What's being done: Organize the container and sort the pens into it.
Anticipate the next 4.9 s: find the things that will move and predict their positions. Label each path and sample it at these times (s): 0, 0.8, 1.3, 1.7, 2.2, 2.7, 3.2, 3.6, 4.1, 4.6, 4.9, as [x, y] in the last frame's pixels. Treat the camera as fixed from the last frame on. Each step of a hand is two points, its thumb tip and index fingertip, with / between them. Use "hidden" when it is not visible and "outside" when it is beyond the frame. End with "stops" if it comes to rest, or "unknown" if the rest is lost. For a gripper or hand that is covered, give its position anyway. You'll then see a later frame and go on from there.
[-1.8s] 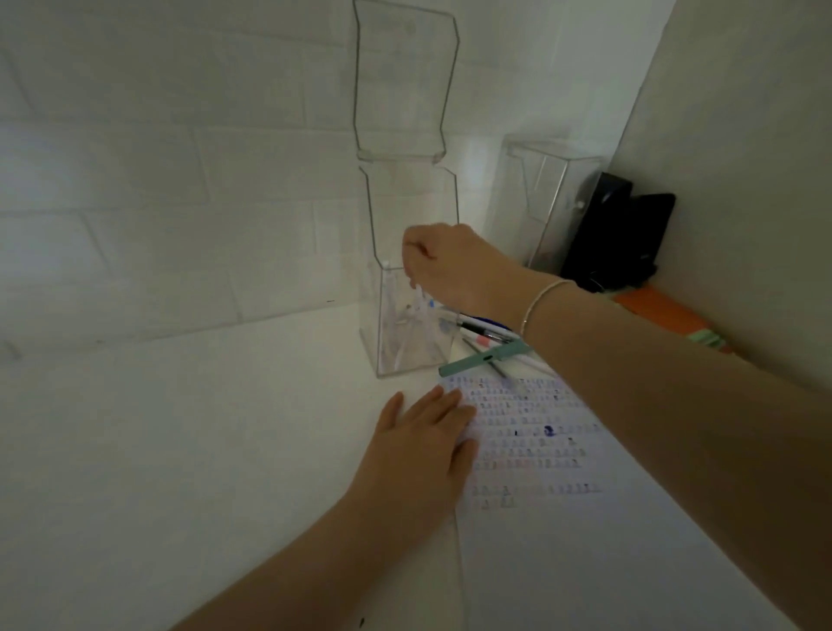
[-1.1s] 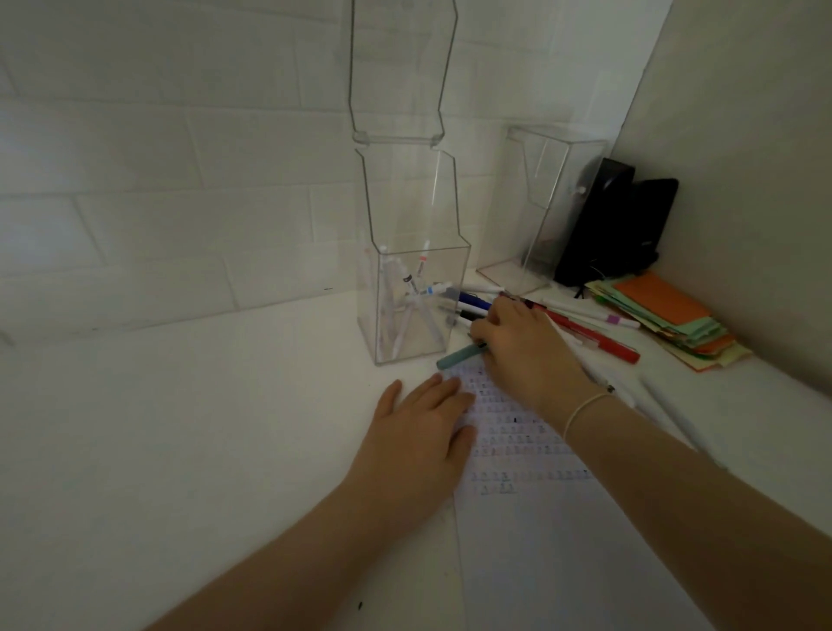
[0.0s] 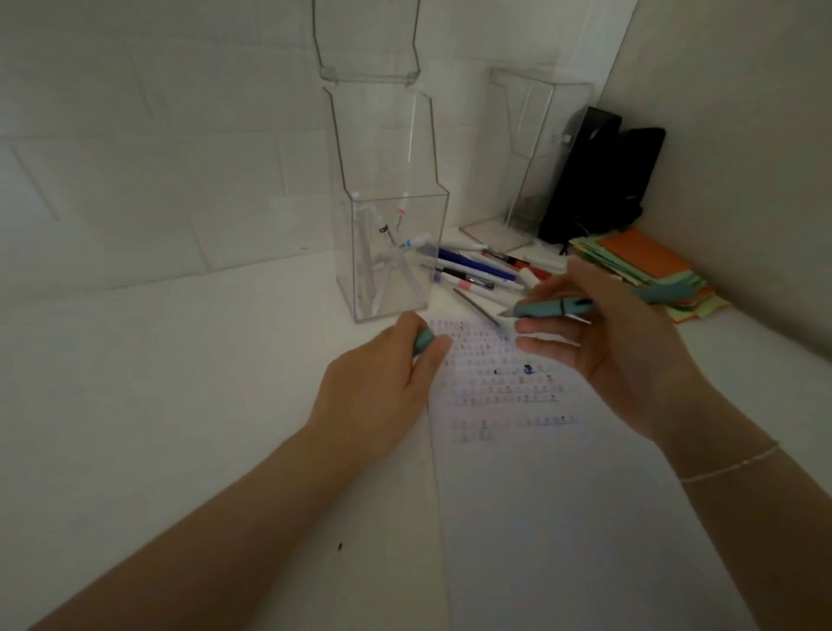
teal fountain pen: [601, 302] [577, 383] [574, 388] [576, 386] [575, 385] [590, 394] [584, 394] [571, 392] [540, 398] [525, 390] [559, 382]
teal pen cap: [422, 341] [439, 378] [439, 380] [439, 380] [439, 380] [481, 402] [486, 405] [479, 405] [480, 403] [483, 395] [515, 393]
left hand: [451, 338]/[431, 347] [469, 385]/[435, 360] [470, 386]/[436, 358] [470, 386]/[436, 360] [473, 388]/[438, 361] [492, 395]/[490, 400] [499, 401]/[498, 403] [499, 401]/[506, 396] [500, 400]/[500, 396] [500, 389]/[505, 370] [505, 374]/[504, 344]
right hand: [560, 267]/[532, 292] [511, 378]/[526, 404] [508, 382]/[521, 404] [513, 384]/[523, 406] [516, 385]/[525, 406] [547, 347]/[555, 373] [530, 364]/[535, 388] [551, 349]/[529, 365] [528, 363]/[503, 385] [516, 346]/[532, 378] [536, 357]/[544, 358]

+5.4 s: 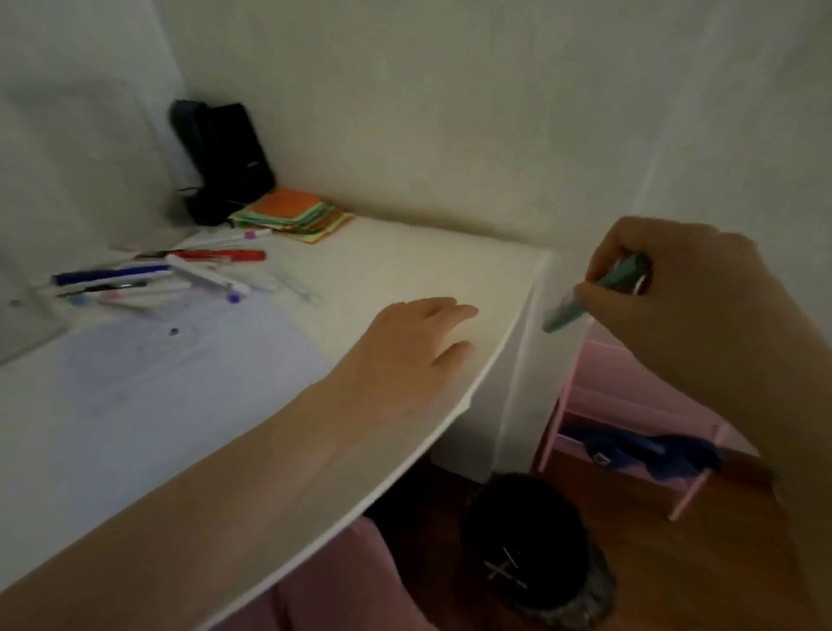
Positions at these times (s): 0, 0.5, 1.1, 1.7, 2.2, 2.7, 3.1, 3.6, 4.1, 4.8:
teal fountain pen: [599, 293] [558, 506] hidden hidden hidden hidden hidden hidden hidden hidden
clear pen with blue end: [139, 308] [139, 308] [139, 308] [136, 300] [123, 370] [98, 284] [118, 301] [150, 287] [196, 272] [208, 304]
left hand: [472, 335]/[479, 298] [499, 370]/[509, 330] [251, 314]/[269, 293] [96, 371]/[110, 357] [54, 330]/[29, 300] [54, 336]/[74, 351] [77, 345]/[71, 381] [34, 332]/[62, 380] [113, 378]/[108, 338] [108, 399]/[94, 383]
right hand: [571, 282]/[581, 288] [565, 482]/[559, 470] [325, 262]/[300, 234] [134, 300]/[143, 299] [103, 378]/[86, 378] [58, 332]/[48, 320] [52, 315]/[69, 335] [70, 293]/[82, 324] [118, 269]/[128, 293] [140, 343]/[165, 360]

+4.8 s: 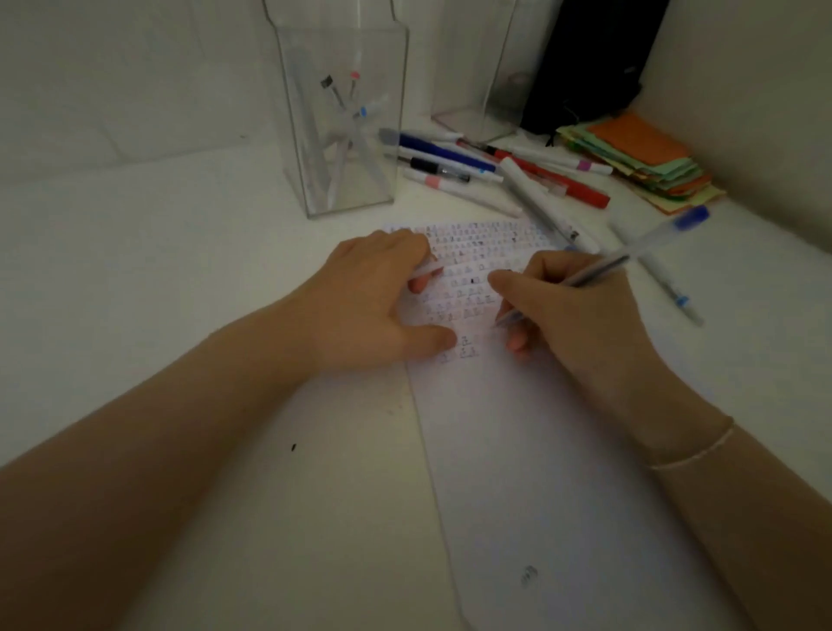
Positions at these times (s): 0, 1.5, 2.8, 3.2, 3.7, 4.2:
clear pen with blue end: [602, 267] [580, 280] [564, 286] [555, 277] [555, 279] [567, 74]
left hand: [462, 338]/[421, 291] [459, 331]/[421, 293] [473, 316]/[462, 309] [492, 294]/[464, 319] [482, 240]/[449, 333] [556, 20]/[513, 114]
right hand: [492, 272]/[507, 308] [485, 296]/[501, 329] [514, 252]/[515, 284] [546, 231]/[510, 282] [516, 247]/[492, 306] [540, 138]/[555, 50]

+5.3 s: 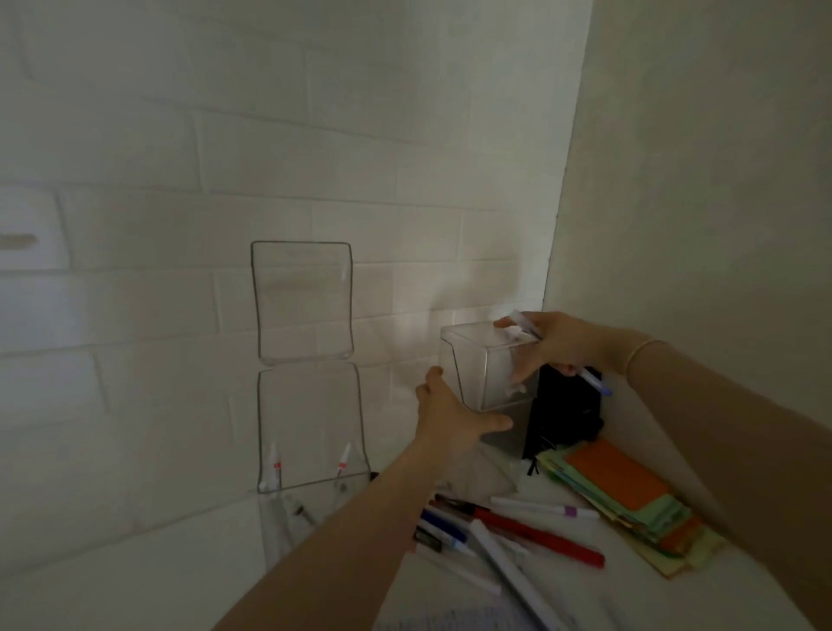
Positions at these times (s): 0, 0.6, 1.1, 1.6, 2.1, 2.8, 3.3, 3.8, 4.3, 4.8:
clear pen with blue end: [562, 353] [566, 304] [534, 294] [486, 469] [491, 455] stops
thick white marker: [520, 576] [520, 576] [520, 576] [520, 576] [520, 576] [504, 584] [500, 544] [516, 623] [508, 542] [546, 554]
clear plastic container with hinged lid: [491, 410] [497, 425] [497, 429] [493, 424] [496, 414] stops
left hand: [511, 416]/[438, 362] [516, 444]/[447, 373] [514, 446]/[449, 376] [516, 447]/[445, 376] [475, 525]/[445, 458] [462, 580]/[434, 490] [486, 570]/[473, 535] [475, 578]/[465, 484] [463, 586]/[468, 534] [517, 585]/[530, 545]
right hand: [508, 381]/[490, 332] [531, 263]/[534, 269] [543, 256]/[525, 288] [471, 416]/[481, 437] [511, 531]/[525, 551] [482, 571]/[475, 555] [488, 529]/[491, 524] [448, 579]/[474, 610] [438, 550]/[450, 583] [493, 516]/[503, 549]

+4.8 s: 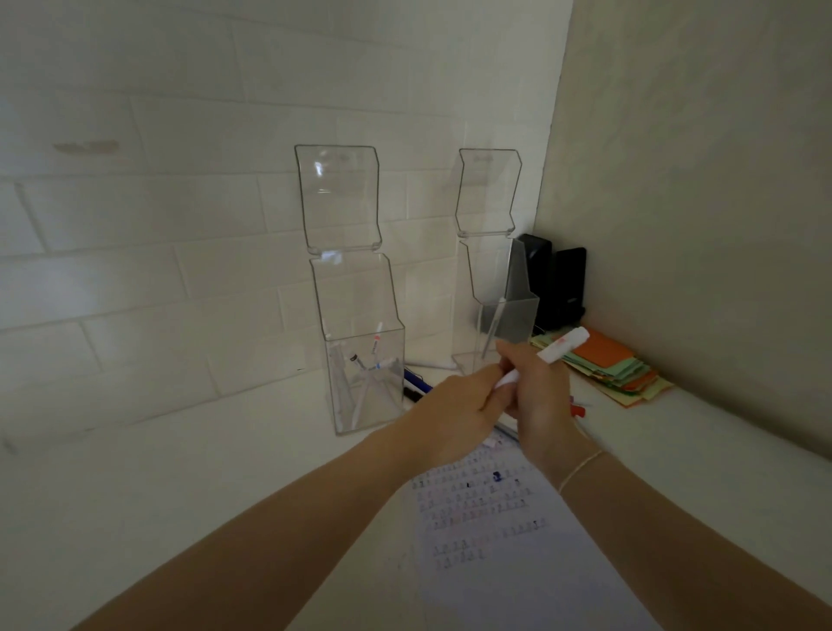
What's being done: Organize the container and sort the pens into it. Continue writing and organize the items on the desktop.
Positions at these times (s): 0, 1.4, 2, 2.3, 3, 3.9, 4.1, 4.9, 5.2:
thick white marker: [537, 362] [554, 462] [553, 456] [550, 462] [544, 485] [490, 488] [479, 488] outside outside
left hand: [517, 376]/[526, 362] [464, 499]/[452, 478] [463, 498]/[450, 480] [463, 500]/[453, 480] [457, 493]/[470, 441] [455, 500]/[435, 513] [448, 493]/[427, 510] outside outside
right hand: [499, 348]/[507, 361] [491, 489]/[500, 502] [494, 485]/[506, 502] [490, 490]/[506, 508] [492, 461]/[493, 472] [494, 452]/[492, 483] [480, 452]/[478, 486] outside outside

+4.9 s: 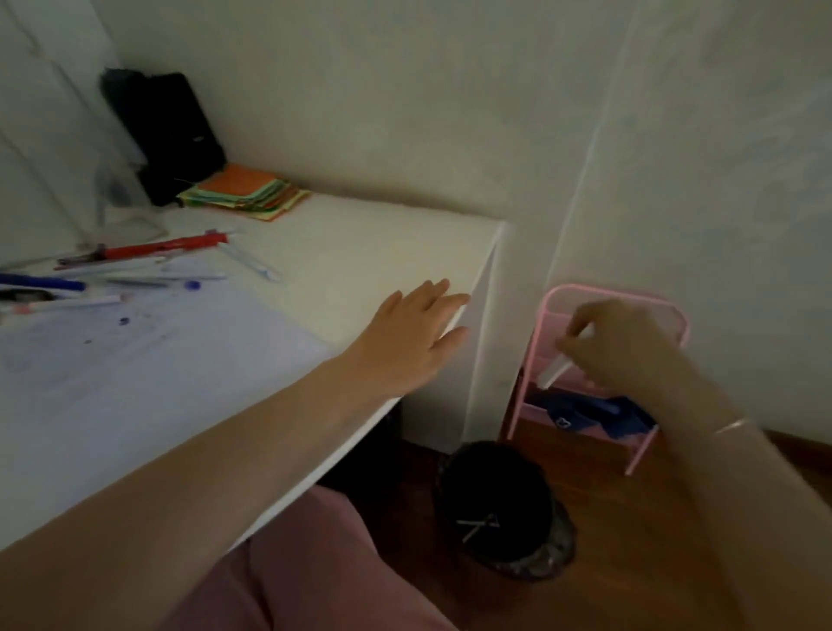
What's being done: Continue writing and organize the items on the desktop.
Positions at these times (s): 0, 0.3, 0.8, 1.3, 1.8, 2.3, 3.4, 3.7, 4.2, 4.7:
thick white marker: [562, 366] [522, 461] hidden hidden hidden hidden hidden hidden hidden hidden
clear pen with blue end: [147, 281] [147, 281] [147, 281] [162, 285] [108, 249] [99, 249] [188, 286] [185, 284] [183, 285] [185, 276]
left hand: [462, 326]/[467, 291] [458, 331]/[471, 294] [319, 288]/[336, 281] [108, 337]/[118, 333] [42, 302]/[10, 269] [51, 308]/[84, 297] [86, 339]/[51, 363] [89, 340]/[54, 364] [86, 340]/[49, 365] [47, 332]/[64, 335]
right hand: [557, 337]/[564, 348] [530, 467]/[528, 443] [412, 194]/[397, 200] [158, 276]/[155, 270] [84, 249]/[76, 247] outside/[20, 303] [115, 329]/[139, 346] [112, 328]/[139, 344] [109, 330]/[136, 347] [105, 265]/[106, 282]

